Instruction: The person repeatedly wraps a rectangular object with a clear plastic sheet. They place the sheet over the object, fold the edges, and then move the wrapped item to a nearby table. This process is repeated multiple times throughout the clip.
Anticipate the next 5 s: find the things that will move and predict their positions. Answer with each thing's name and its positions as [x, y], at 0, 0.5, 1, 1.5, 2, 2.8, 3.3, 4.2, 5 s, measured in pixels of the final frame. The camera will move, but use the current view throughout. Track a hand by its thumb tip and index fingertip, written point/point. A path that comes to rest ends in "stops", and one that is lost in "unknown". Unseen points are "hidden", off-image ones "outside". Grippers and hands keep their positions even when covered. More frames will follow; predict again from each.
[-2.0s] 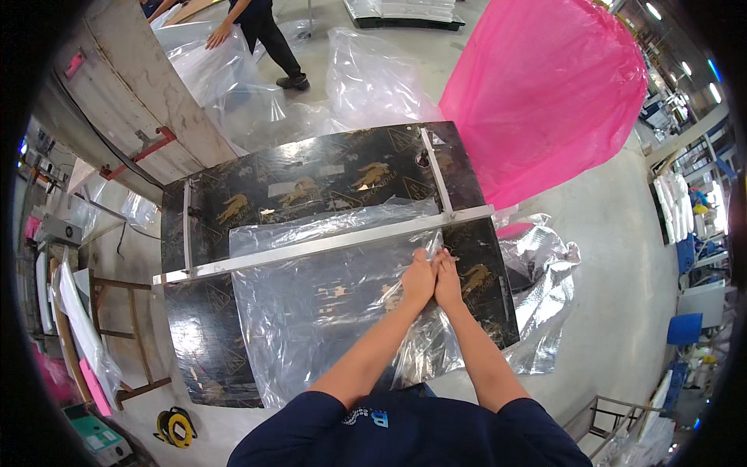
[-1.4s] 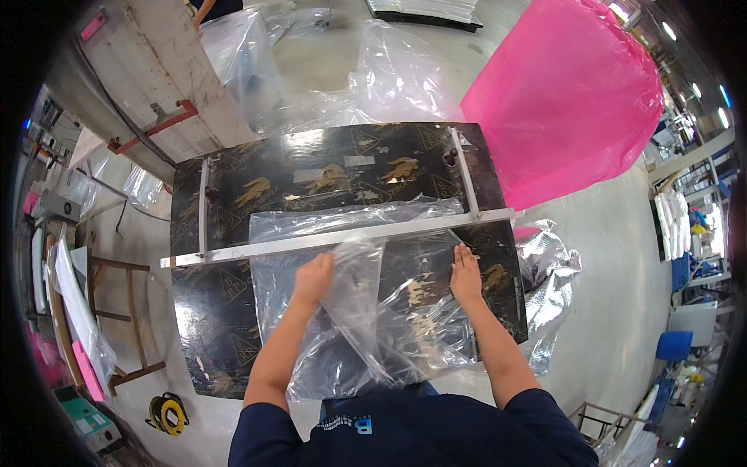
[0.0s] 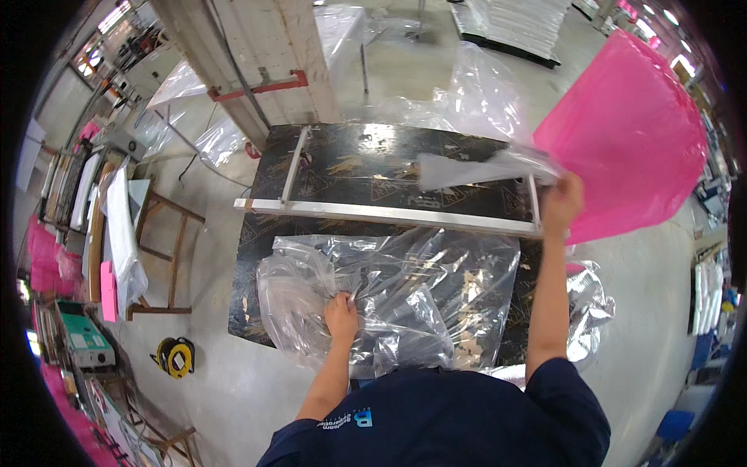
clear plastic bag: [385, 301] [387, 298] [363, 311] [369, 360] [399, 448] outside outside [427, 459] outside
narrow clear plastic strip: [490, 167] hidden hidden hidden hidden hidden outside stops
left hand: [353, 301]/[348, 298] [345, 308]/[340, 308] [371, 336]/[373, 325] [426, 397]/[429, 392] outside [428, 445]/[456, 444] [476, 443]/[477, 439] [457, 394]/[460, 386] [458, 447]/[469, 445]
right hand: [560, 186]/[562, 176] [513, 372]/[522, 372] [419, 343]/[423, 340] [450, 378]/[467, 372] [468, 462]/[463, 466] outside outside outside outside

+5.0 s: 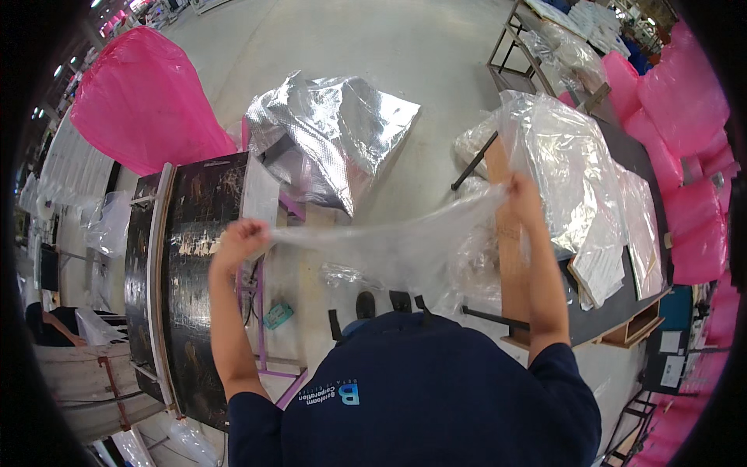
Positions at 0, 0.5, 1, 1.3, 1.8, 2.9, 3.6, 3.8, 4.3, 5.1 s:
clear plastic bag: [403, 251] [421, 311] [367, 262] [367, 280] [390, 199] [407, 233] [582, 172] [571, 167] [577, 172] [577, 172]
left hand: [269, 247]/[269, 235] [174, 345]/[192, 333] [322, 349]/[318, 348] [258, 260]/[268, 253] [239, 171]/[236, 154] [302, 170]/[303, 161] [595, 104]/[596, 88] [564, 144]/[572, 132] [438, 71]/[436, 70] [453, 39]/[451, 40]
right hand: [514, 193]/[510, 189] [632, 275]/[623, 280] [455, 333]/[444, 333] [482, 263]/[478, 261] [542, 154]/[548, 134] [537, 268]/[540, 266] [634, 240]/[635, 244] [613, 189]/[628, 190] [586, 151]/[594, 154] [562, 46]/[572, 42]

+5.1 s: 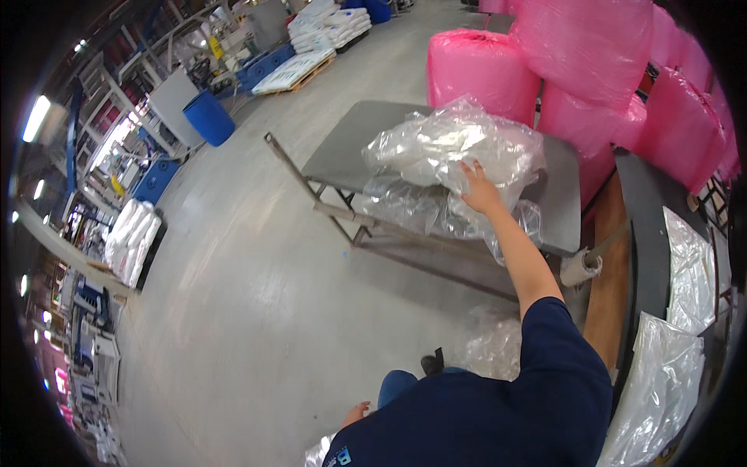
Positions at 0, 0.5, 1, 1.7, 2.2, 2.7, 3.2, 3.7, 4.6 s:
clear plastic bag: [449, 214] [449, 213] [477, 195] [532, 327] [455, 404] outside outside outside hidden
left hand: [374, 412]/[368, 403] [413, 210]/[419, 198] [480, 179]/[500, 169] [538, 244]/[540, 257] [499, 427]/[504, 441] outside unknown
right hand: [467, 199]/[466, 164] [471, 218]/[472, 214] [544, 217]/[543, 207] [503, 382]/[506, 379] [326, 424]/[336, 430] outside unknown

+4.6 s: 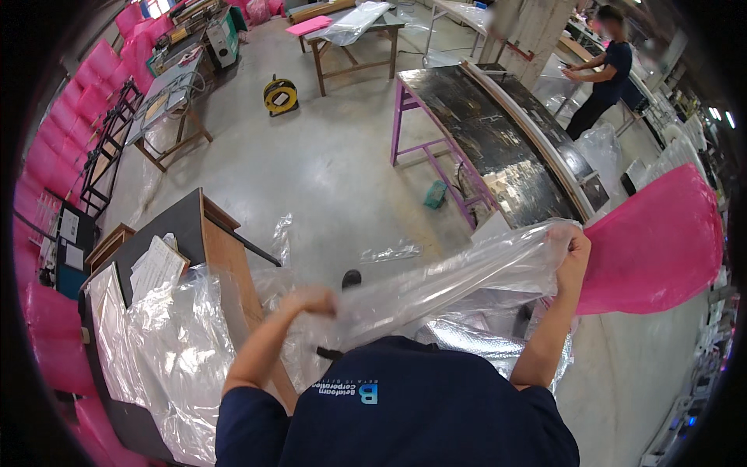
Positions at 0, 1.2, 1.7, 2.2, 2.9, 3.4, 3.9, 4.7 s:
clear plastic bag: [444, 286] [367, 157] [369, 169] [363, 102] [367, 155] [364, 209] [356, 120] [345, 173]
left hand: [332, 315]/[327, 305] [257, 170]/[244, 165] [248, 160]/[266, 153] [188, 154]/[187, 150] [286, 144]/[272, 147] [309, 244]/[313, 241] [309, 215]/[297, 217] [350, 166]/[341, 165]
right hand: [554, 234]/[550, 232] [515, 174]/[515, 179] [465, 138]/[462, 138] [550, 135]/[549, 135] [497, 139]/[497, 145] [429, 267]/[426, 267] [418, 217]/[413, 215] [364, 178]/[355, 167]

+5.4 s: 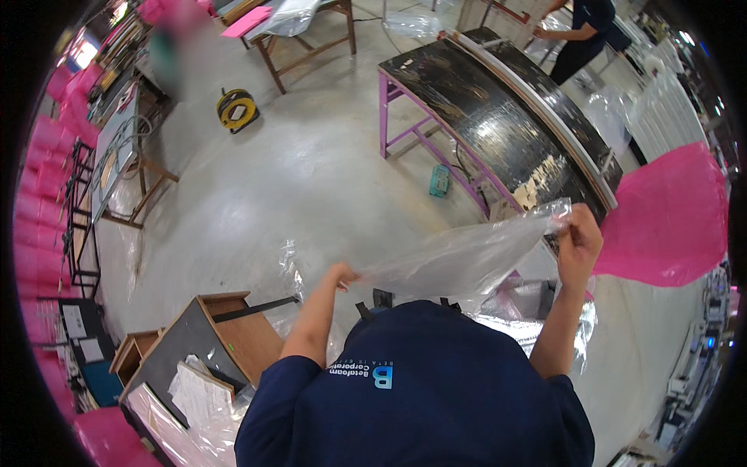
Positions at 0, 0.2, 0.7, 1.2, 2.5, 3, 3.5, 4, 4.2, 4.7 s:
clear plastic bag: [461, 259] [435, 220] [399, 231] [451, 213] [496, 154] [490, 153] [495, 149] [497, 145] [497, 141] [505, 132]
left hand: [361, 283]/[353, 278] [322, 185]/[318, 187] [308, 328]/[305, 329] [352, 154]/[348, 146] [477, 75]/[480, 77] [473, 76]/[464, 72] [474, 83]/[467, 78] [482, 75]/[476, 75] [483, 75]/[475, 70] [501, 71]/[501, 66]
right hand: [560, 224]/[561, 222] [576, 181]/[575, 179] [471, 330]/[470, 329] [570, 229]/[568, 225] [572, 200]/[571, 201] [569, 184]/[569, 186] [569, 183]/[575, 189] [573, 187]/[578, 197] [570, 183]/[581, 190] [589, 178]/[597, 179]

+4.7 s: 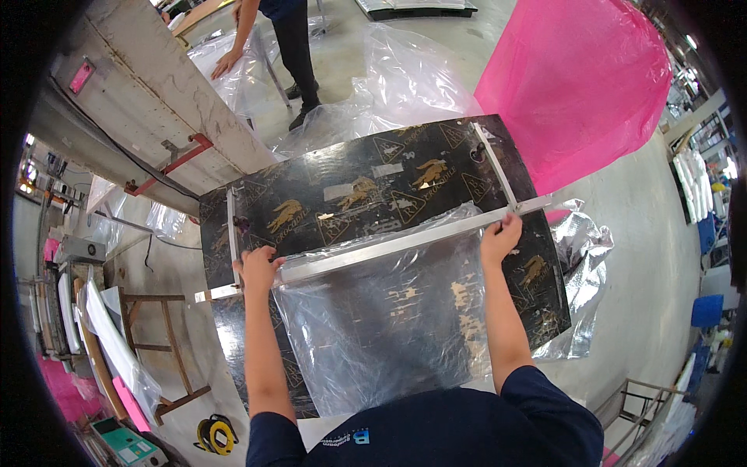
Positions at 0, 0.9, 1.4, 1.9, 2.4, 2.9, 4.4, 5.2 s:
clear plastic bag: [383, 318] [394, 304] [386, 296] [389, 300] [380, 304] [382, 301] [393, 303] [391, 307]
left hand: [282, 259]/[273, 250] [278, 246]/[276, 245] [273, 317]/[258, 314] [299, 354]/[296, 359] [299, 351]/[295, 354] [293, 347]/[290, 350] [294, 333]/[293, 338] [290, 316]/[292, 324]
right hand: [500, 222]/[510, 214] [469, 190]/[468, 188] [516, 265]/[519, 268] [494, 292]/[501, 295] [479, 273]/[486, 275] [489, 257]/[489, 257] [493, 271]/[493, 273] [491, 275]/[494, 273]

